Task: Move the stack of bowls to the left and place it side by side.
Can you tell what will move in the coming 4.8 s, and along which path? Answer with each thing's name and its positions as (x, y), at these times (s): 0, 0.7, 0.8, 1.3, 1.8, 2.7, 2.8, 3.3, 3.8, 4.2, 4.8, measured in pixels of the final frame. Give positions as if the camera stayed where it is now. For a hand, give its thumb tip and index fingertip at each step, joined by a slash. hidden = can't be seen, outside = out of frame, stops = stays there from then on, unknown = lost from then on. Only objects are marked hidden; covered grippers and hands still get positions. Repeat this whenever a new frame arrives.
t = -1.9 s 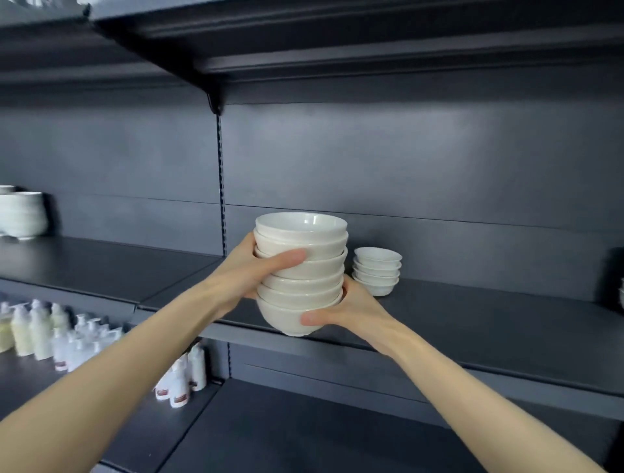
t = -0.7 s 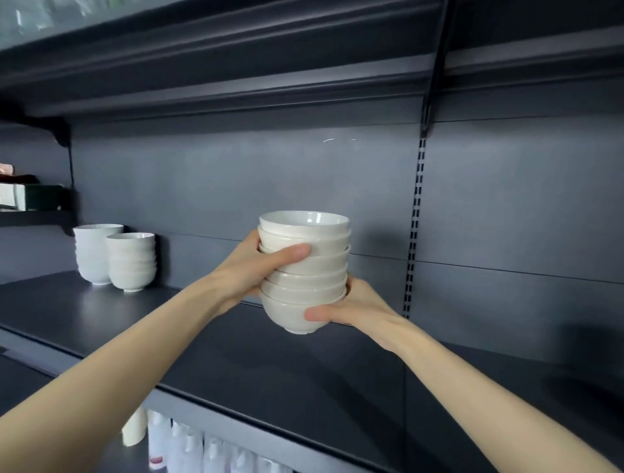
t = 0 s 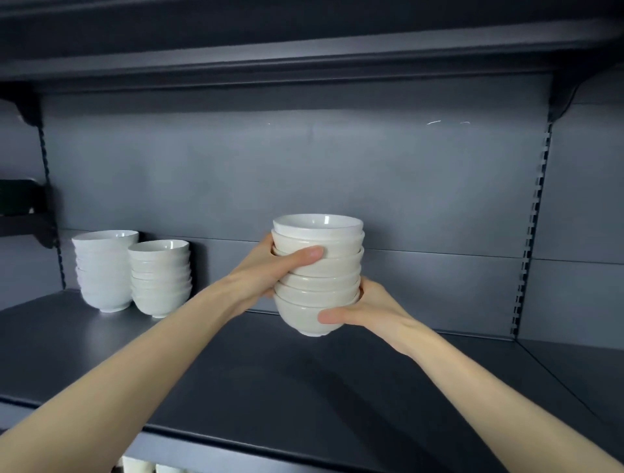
stack of six cream bowls: (318, 274) (239, 276) (231, 279) (211, 291) (220, 288) (223, 286) stops
left hand: (325, 252)/(313, 232) (226, 254)/(232, 243) (216, 258)/(223, 247) (180, 271)/(202, 259) (191, 273)/(207, 257) (192, 268)/(199, 257) (194, 268)/(199, 257) (190, 268)/(196, 261) (187, 268)/(195, 260) (189, 269)/(194, 264) (180, 281)/(186, 274)
right hand: (322, 318)/(317, 275) (230, 304)/(229, 273) (218, 306)/(219, 277) (186, 319)/(195, 289) (193, 318)/(205, 284) (204, 312)/(221, 288) (204, 313)/(219, 288) (202, 311)/(226, 287) (204, 311)/(230, 288) (205, 312)/(233, 290) (201, 316)/(240, 291)

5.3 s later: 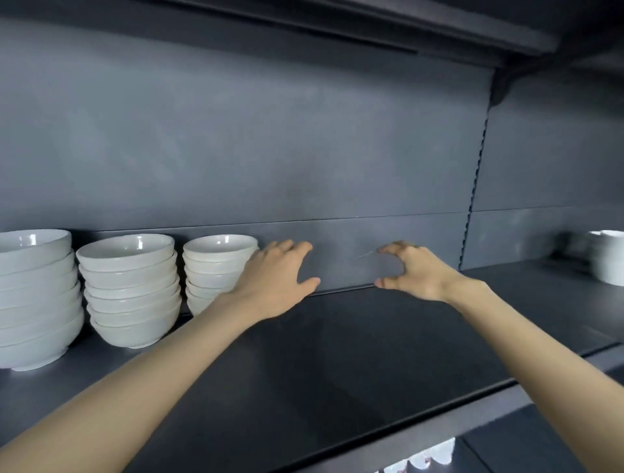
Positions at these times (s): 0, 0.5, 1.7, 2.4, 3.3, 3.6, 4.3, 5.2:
left hand: (321, 270)/(312, 238) (548, 263)/(526, 217) outside outside outside outside outside outside
right hand: (375, 281)/(377, 247) (615, 268)/(608, 226) outside outside outside outside outside outside

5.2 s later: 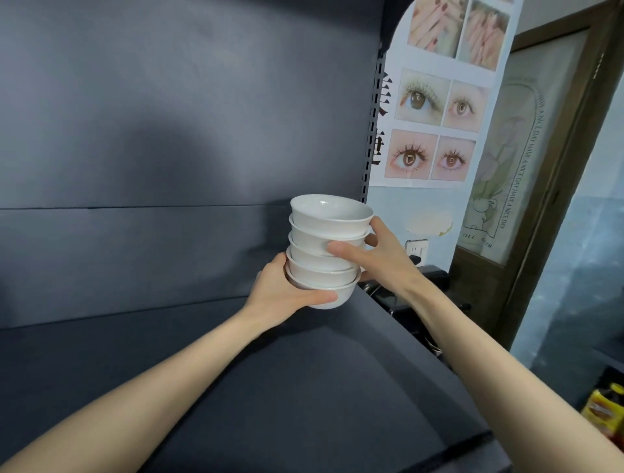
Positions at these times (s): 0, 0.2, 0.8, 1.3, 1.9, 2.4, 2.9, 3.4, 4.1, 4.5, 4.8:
stack of five white flared bowls: (327, 251) (309, 263) outside hidden hidden hidden hidden hidden hidden hidden hidden
left hand: (337, 298)/(309, 259) (324, 325)/(287, 275) unknown
right hand: (330, 244)/(347, 214) (313, 264)/(328, 220) unknown

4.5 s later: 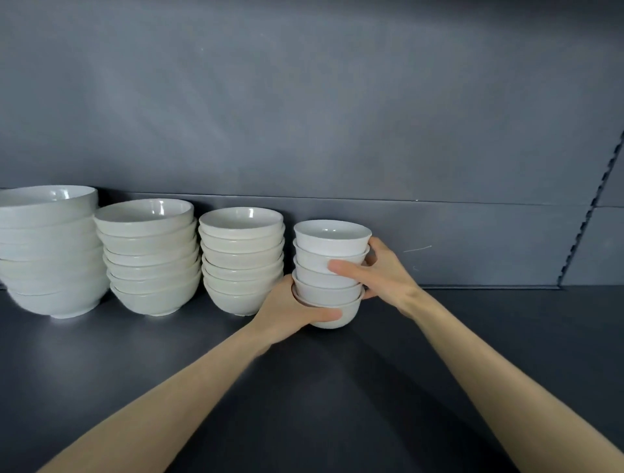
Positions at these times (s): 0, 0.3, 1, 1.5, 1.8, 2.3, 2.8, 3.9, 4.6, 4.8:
left hand: (339, 315)/(329, 276) (339, 310)/(317, 268) (329, 298)/(304, 274) (324, 297)/(311, 267) (323, 297)/(309, 268) (324, 296)/(313, 271) (325, 296)/(311, 268) (373, 297)/(364, 272) outside outside
right hand: (328, 265)/(347, 238) (330, 265)/(346, 236) (342, 258)/(350, 236) (342, 256)/(348, 233) (342, 254)/(347, 232) (343, 254)/(347, 231) (345, 256)/(345, 244) (437, 285)/(442, 256) outside outside

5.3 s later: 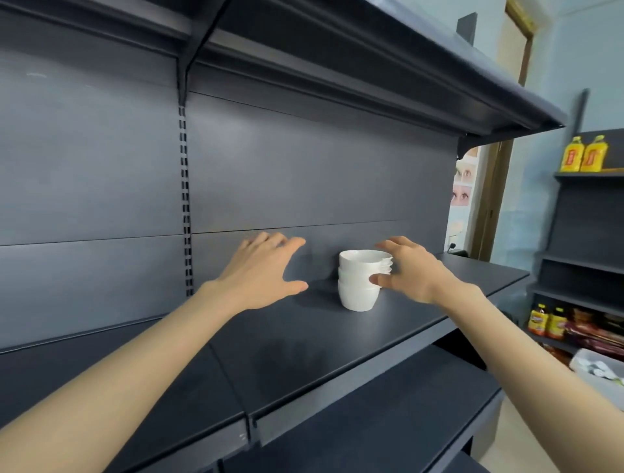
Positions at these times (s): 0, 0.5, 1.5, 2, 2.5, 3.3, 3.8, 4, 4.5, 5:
stack of three deep white bowls: (360, 280) (360, 280) (365, 276) (366, 266) (333, 273) (21, 345) outside outside outside outside
left hand: (311, 277)/(307, 233) (354, 278)/(340, 247) (378, 297)/(353, 271) (379, 284)/(353, 263) (351, 294)/(310, 271) (64, 393)/(11, 334) outside outside outside outside
right hand: (367, 275)/(374, 243) (381, 269)/(385, 245) (368, 266)/(363, 255) (369, 255)/(361, 244) (337, 257)/(323, 242) (36, 308)/(50, 266) outside outside outside outside

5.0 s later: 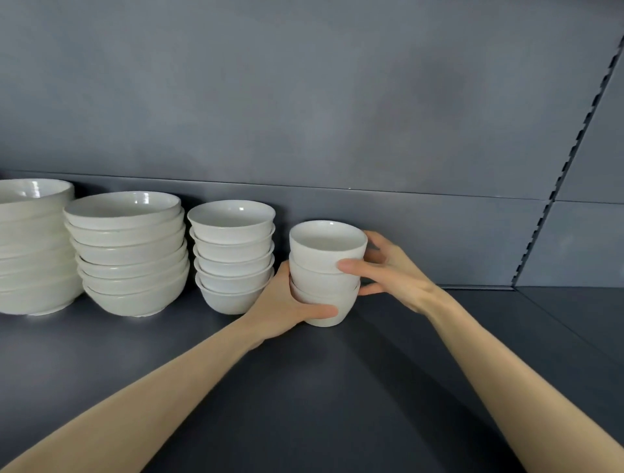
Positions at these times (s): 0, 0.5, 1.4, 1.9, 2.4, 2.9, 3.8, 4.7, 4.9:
left hand: (335, 310)/(314, 258) (324, 304)/(300, 269) (312, 295)/(300, 270) (312, 299)/(301, 279) (309, 317)/(299, 294) (436, 258)/(422, 197) outside outside outside
right hand: (339, 264)/(344, 234) (339, 263)/(344, 230) (341, 258)/(342, 240) (340, 259)/(344, 242) (359, 285)/(364, 250) (516, 266)/(514, 213) outside outside outside

